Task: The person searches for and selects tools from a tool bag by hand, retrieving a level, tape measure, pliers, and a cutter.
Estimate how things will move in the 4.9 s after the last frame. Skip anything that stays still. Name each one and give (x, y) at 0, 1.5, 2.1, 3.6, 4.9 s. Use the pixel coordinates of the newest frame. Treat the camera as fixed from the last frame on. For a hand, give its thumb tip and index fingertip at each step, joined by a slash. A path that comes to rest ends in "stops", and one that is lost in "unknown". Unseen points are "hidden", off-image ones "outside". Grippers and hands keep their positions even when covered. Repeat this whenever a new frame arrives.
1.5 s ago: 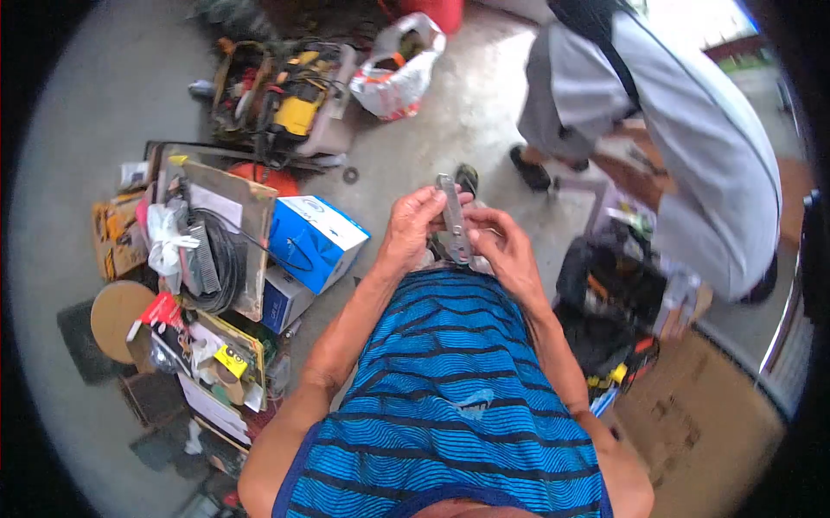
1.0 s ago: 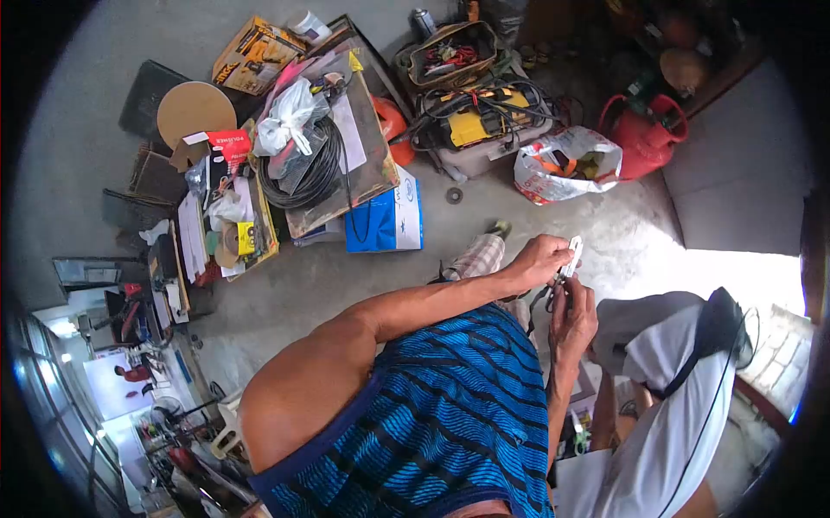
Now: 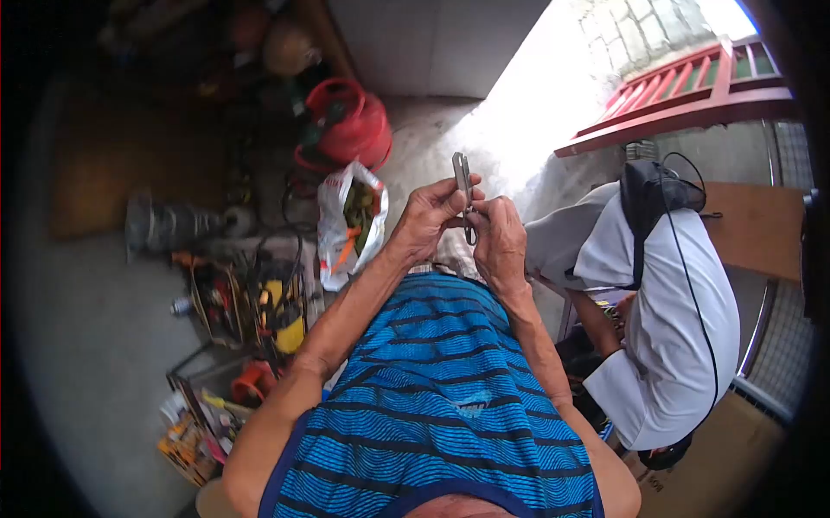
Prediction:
silver metal utility cutter: (464, 197) (640, 2) outside outside outside
left hand: (462, 196)/(474, 180) outside/(639, 7) outside outside outside
right hand: (475, 216)/(480, 211) (646, 4)/(647, 5) outside outside outside

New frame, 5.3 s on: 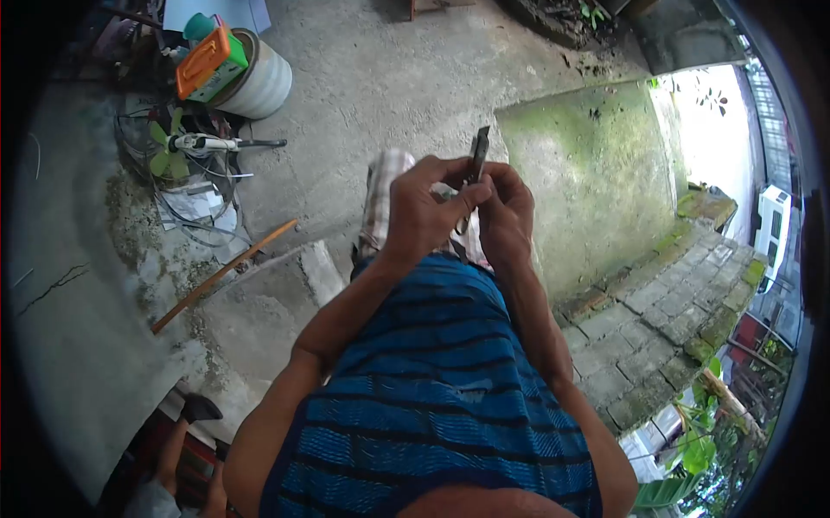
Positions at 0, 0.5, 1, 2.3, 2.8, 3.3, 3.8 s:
silver metal utility cutter: (473, 179) (433, 61) outside outside stops
left hand: (483, 190)/(471, 166) (445, 61)/(444, 49) outside outside unknown
right hand: (478, 177)/(474, 174) (454, 64)/(436, 66) outside outside stops

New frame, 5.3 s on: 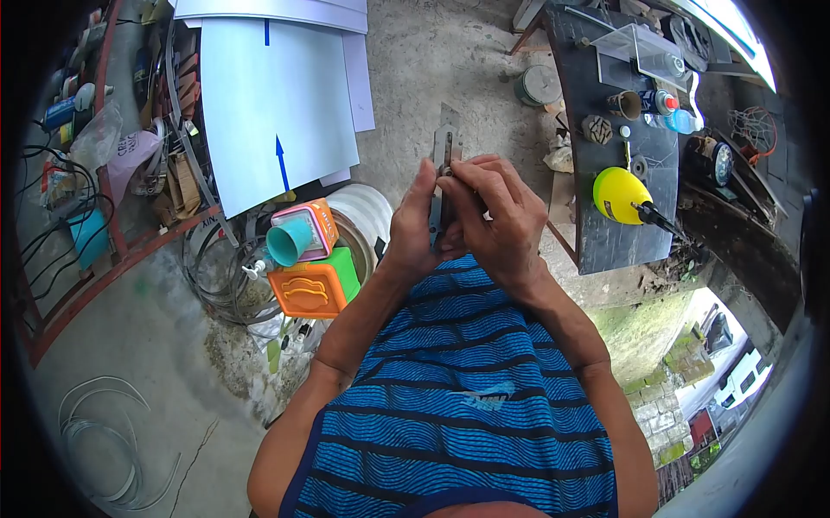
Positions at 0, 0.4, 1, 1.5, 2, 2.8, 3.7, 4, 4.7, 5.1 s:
silver metal utility cutter: (442, 171) (421, 156) (382, 187) (375, 191) (373, 192) (350, 140) outside outside outside outside
left hand: (410, 160)/(459, 211) (412, 159)/(439, 151) (390, 197)/(394, 184) unknown
right hand: (448, 189)/(458, 168) (457, 149)/(448, 137) (449, 127)/(416, 145) (437, 135)/(409, 152) (409, 149)/(402, 158) (391, 86)/(377, 104) outside outside outside unknown

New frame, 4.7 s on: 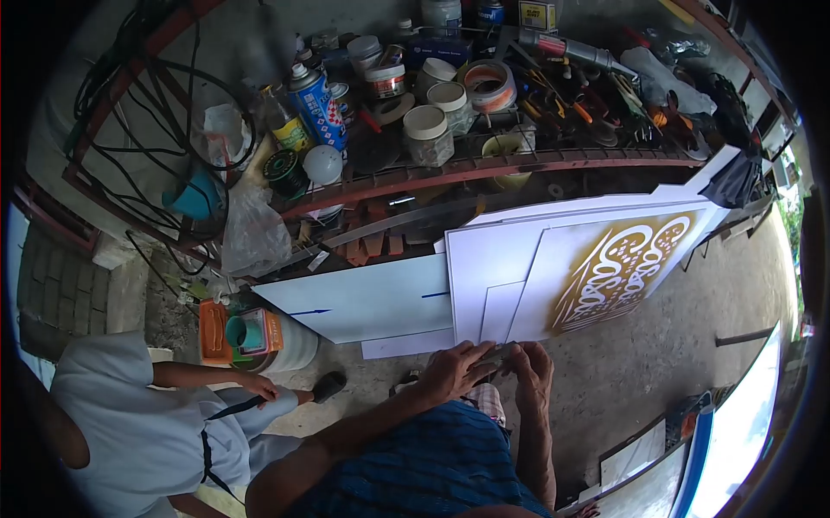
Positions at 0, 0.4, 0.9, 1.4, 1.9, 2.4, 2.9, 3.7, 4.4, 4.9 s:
silver metal utility cutter: (490, 356) (524, 325) (525, 305) (519, 305) (518, 303) (519, 308) (510, 306) (483, 311) (440, 316) (404, 369)
left hand: (486, 368)/(492, 341) (525, 334)/(522, 309) (513, 285)/(533, 308) (510, 287)/(521, 315) (507, 286)/(520, 312) (513, 291)/(524, 321) (507, 303)/(514, 314) (482, 326)/(475, 315) (442, 323)/(445, 312) (407, 385)/(403, 376)
right hand: (518, 347)/(512, 353) (550, 305)/(543, 315) (561, 274)/(542, 283) (541, 277)/(532, 287) (543, 273)/(531, 286) (544, 277)/(532, 289) (532, 272)/(522, 288) (497, 293)/(491, 302) (450, 295)/(448, 298) (408, 349)/(403, 349)

